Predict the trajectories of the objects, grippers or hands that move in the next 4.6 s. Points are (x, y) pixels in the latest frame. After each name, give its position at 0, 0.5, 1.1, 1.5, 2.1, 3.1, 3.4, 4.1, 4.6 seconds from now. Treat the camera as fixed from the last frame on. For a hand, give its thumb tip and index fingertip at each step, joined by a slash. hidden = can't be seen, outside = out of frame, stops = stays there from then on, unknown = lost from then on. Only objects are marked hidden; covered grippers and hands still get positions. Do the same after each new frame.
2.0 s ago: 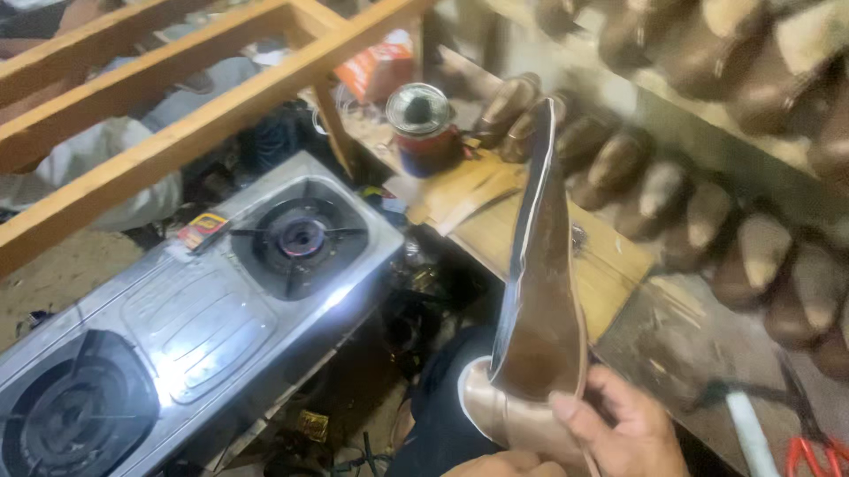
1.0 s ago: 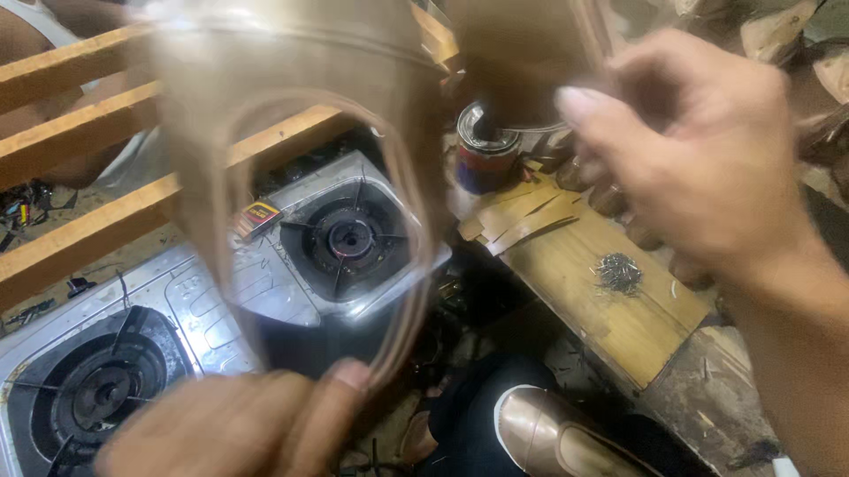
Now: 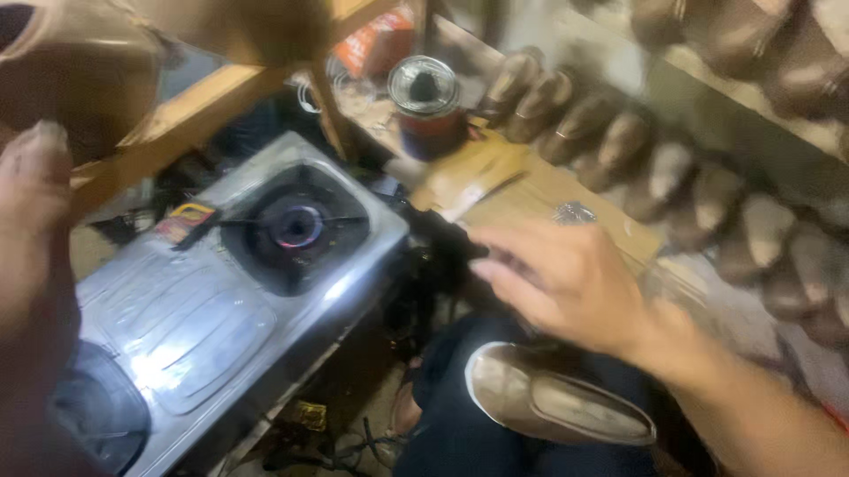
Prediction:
brown shoe on a last: (557, 399) (567, 417) (570, 427) (568, 419) (568, 418) (580, 462) (578, 461) (583, 449) (616, 440)
left hand: (90, 175)/(73, 129) (472, 389)/(460, 367) (490, 399)/(479, 389) (487, 377)/(484, 383) (491, 369)/(488, 377) (469, 407)/(468, 412) (470, 404)/(472, 410) (478, 399)/(479, 405) (514, 423)/(516, 427)
right hand: (489, 276)/(479, 236) (670, 475)/(684, 428) outside/(664, 453) (646, 474)/(655, 444) (644, 470)/(651, 443) outside outside outside/(686, 473) outside/(579, 456)

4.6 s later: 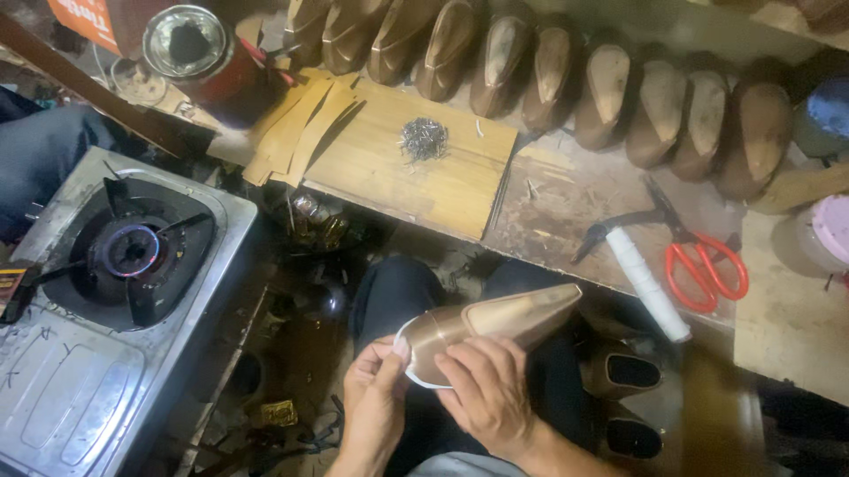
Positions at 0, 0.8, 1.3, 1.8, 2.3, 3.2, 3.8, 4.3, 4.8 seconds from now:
brown shoe on a last: (484, 329) (456, 401) (401, 361) (413, 365) (422, 367) (459, 391) (482, 392) (518, 420) (509, 405)
lasting pliers with white-wrapped handles: (503, 454) (503, 454) (503, 454) (492, 457) (504, 454) (581, 389) (543, 410) (581, 431) (560, 401)
left hand: (399, 348)/(407, 350) (453, 375)/(460, 343) (369, 313)/(380, 309) (376, 307)/(391, 307) (393, 304)/(404, 303) (450, 338)/(454, 333) (494, 388)/(493, 362) (523, 431)/(521, 391) (515, 410)/(517, 373)
right hand: (441, 388)/(443, 358) (459, 378)/(460, 354) (468, 422)/(474, 385) (507, 470)/(502, 425) outside/(505, 438) (549, 413)/(534, 375) (557, 437)/(535, 434) (602, 460)/(595, 466) (563, 423)/(582, 436)

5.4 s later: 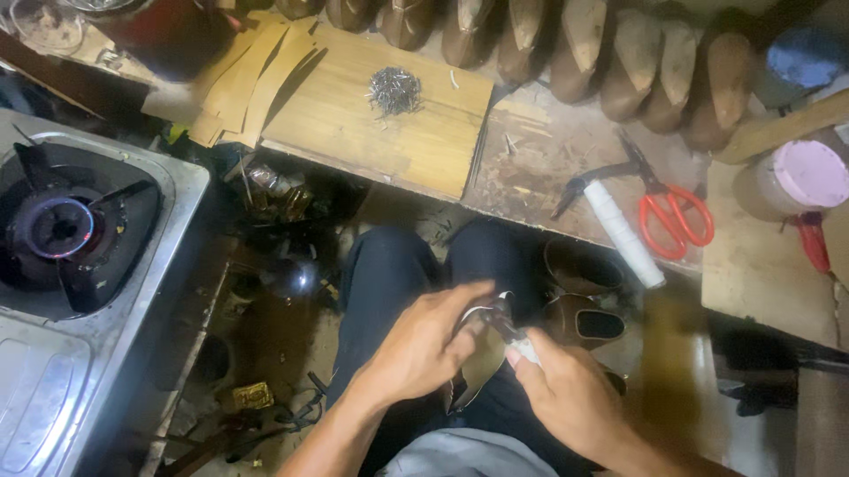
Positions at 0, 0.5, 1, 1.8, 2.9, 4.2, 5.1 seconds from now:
brown shoe on a last: (478, 355) (474, 358) (485, 371) (458, 371) (436, 335) (409, 300) (451, 362)
lasting pliers with white-wrapped handles: (517, 341) (510, 342) (526, 353) (490, 341) (507, 402) hidden (525, 430)
left hand: (468, 329)/(485, 286) (464, 326)/(480, 292) (474, 343)/(495, 304) (442, 326)/(454, 292) (423, 302)/(425, 268) (358, 286)/(378, 263) (418, 345)/(427, 319)
right hand: (513, 355)/(518, 349) (507, 358)/(515, 356) (530, 376)/(539, 373) (487, 354)/(481, 363) (506, 417)/(521, 410) (467, 362)/(474, 310) (495, 339)/(492, 330)

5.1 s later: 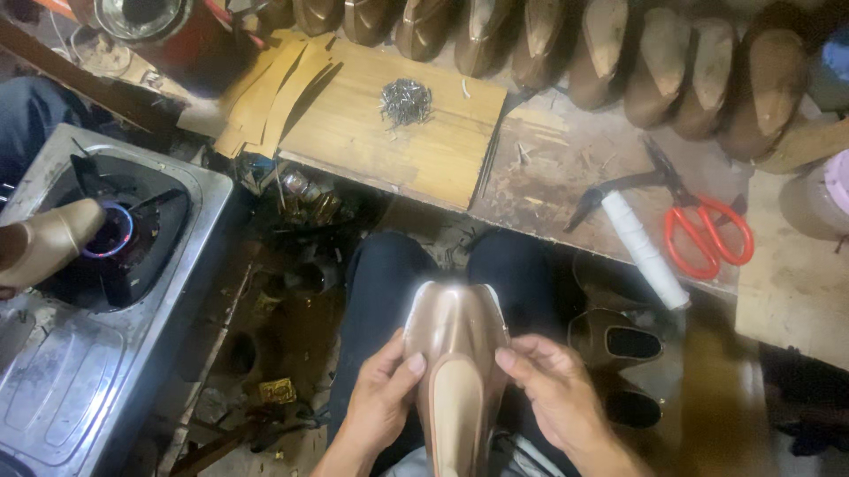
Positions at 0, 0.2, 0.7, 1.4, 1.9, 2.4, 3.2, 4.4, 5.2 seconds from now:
brown shoe on a last: (456, 378) (455, 386) (452, 394) (456, 392) (448, 291) (452, 302) (432, 312) (447, 317) (446, 312)
lasting pliers with white-wrapped handles: (528, 457) (528, 457) (528, 457) (512, 451) (504, 449) (540, 395) (533, 317) (537, 343) (540, 323)
left hand: (421, 359)/(434, 332) (414, 368)/(415, 357) (399, 366)/(413, 367) (395, 371)/(477, 347) (499, 326)/(487, 285) (492, 335)/(483, 301) (486, 334)/(476, 313) (482, 341)/(484, 320) (489, 341)/(482, 313)
right hand: (504, 357)/(502, 347) (503, 365)/(507, 358) (506, 371)/(491, 362) (497, 350)/(489, 345) (515, 475)/(528, 436) (542, 414)/(546, 402) (527, 318)/(522, 323) (539, 356)/(528, 343) (537, 342)/(543, 342)

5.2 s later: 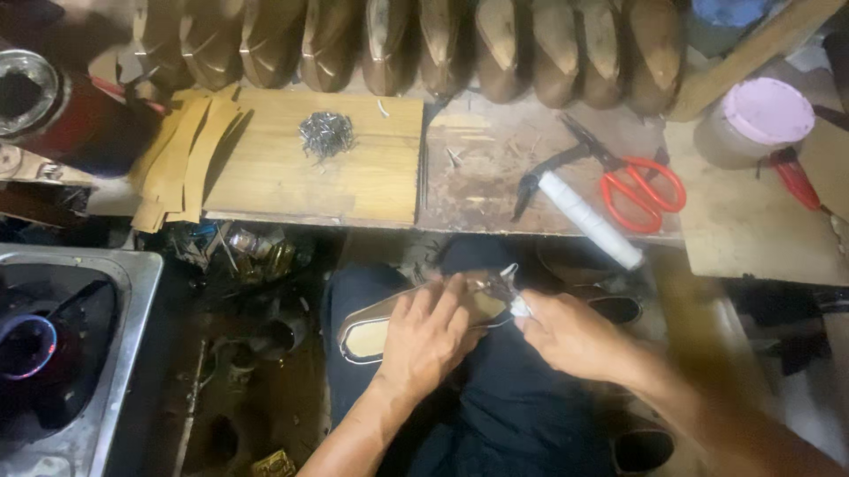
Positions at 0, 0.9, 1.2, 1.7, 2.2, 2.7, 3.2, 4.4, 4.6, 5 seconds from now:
brown shoe on a last: (422, 318) (423, 317) (423, 317) (419, 314) (406, 330) (414, 295) (416, 309) (405, 305) (406, 296) (410, 309)
lasting pliers with white-wrapped handles: (516, 303) (564, 316) (542, 322) (495, 317) (537, 322) (483, 366) (431, 396) (416, 368) (410, 363) (427, 376)
left hand: (472, 336)/(457, 310) (466, 334)/(454, 320) (469, 334)/(456, 317) (463, 335)/(454, 315) (489, 319)/(478, 273) (369, 326)/(335, 290) (381, 389)/(366, 356) (363, 377)/(351, 347) (362, 364)/(354, 337) (378, 393)/(375, 345)
right hand: (518, 323)/(524, 321) (551, 305)/(538, 296) (525, 315)/(516, 314) (490, 335)/(503, 343) (527, 329)/(525, 342) (483, 379)/(477, 377) (431, 411)/(416, 386) (412, 383)/(413, 367) (401, 368)/(401, 351) (439, 392)/(447, 382)

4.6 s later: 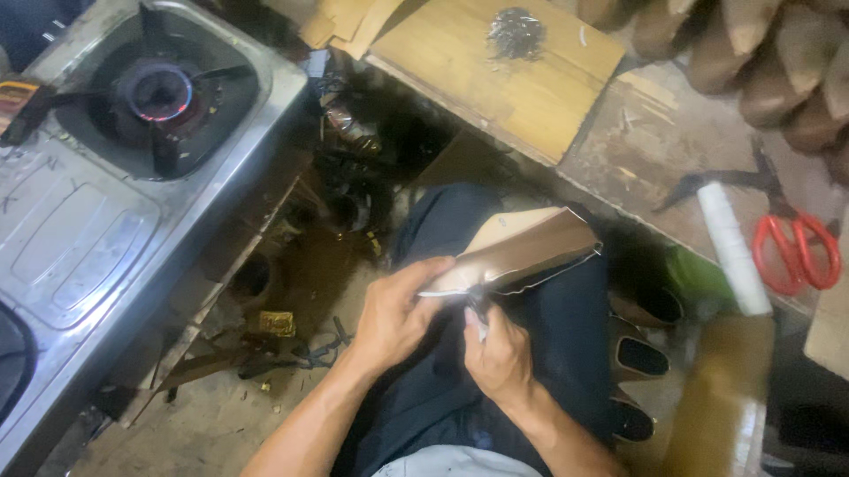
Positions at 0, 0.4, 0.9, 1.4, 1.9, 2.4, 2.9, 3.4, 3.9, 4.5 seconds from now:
brown shoe on a last: (515, 252) (522, 265) (525, 257) (521, 249) (533, 256) (529, 254) (522, 252) (521, 254) (520, 252) (552, 354)
lasting pliers with white-wrapped handles: (478, 315) (485, 335) (505, 342) (503, 304) (510, 318) (500, 320) (508, 314) (506, 320) (488, 313) (632, 341)
left hand: (440, 292)/(444, 263) (452, 324)/(470, 280) (463, 309)/(475, 270) (447, 280)/(463, 247) (463, 287)/(475, 255) (481, 276)/(486, 243) (452, 285)/(470, 227) (450, 298)/(470, 233) (455, 296)/(463, 237) (464, 316)/(496, 264)
right hand: (467, 315)/(474, 300) (491, 355)/(502, 350) (502, 349)/(489, 334) (497, 309)/(499, 296) (515, 335)/(523, 333) (503, 330)/(509, 324) (503, 321)/(507, 311) (498, 325)/(504, 318) (489, 319)/(500, 317) (614, 364)/(600, 326)

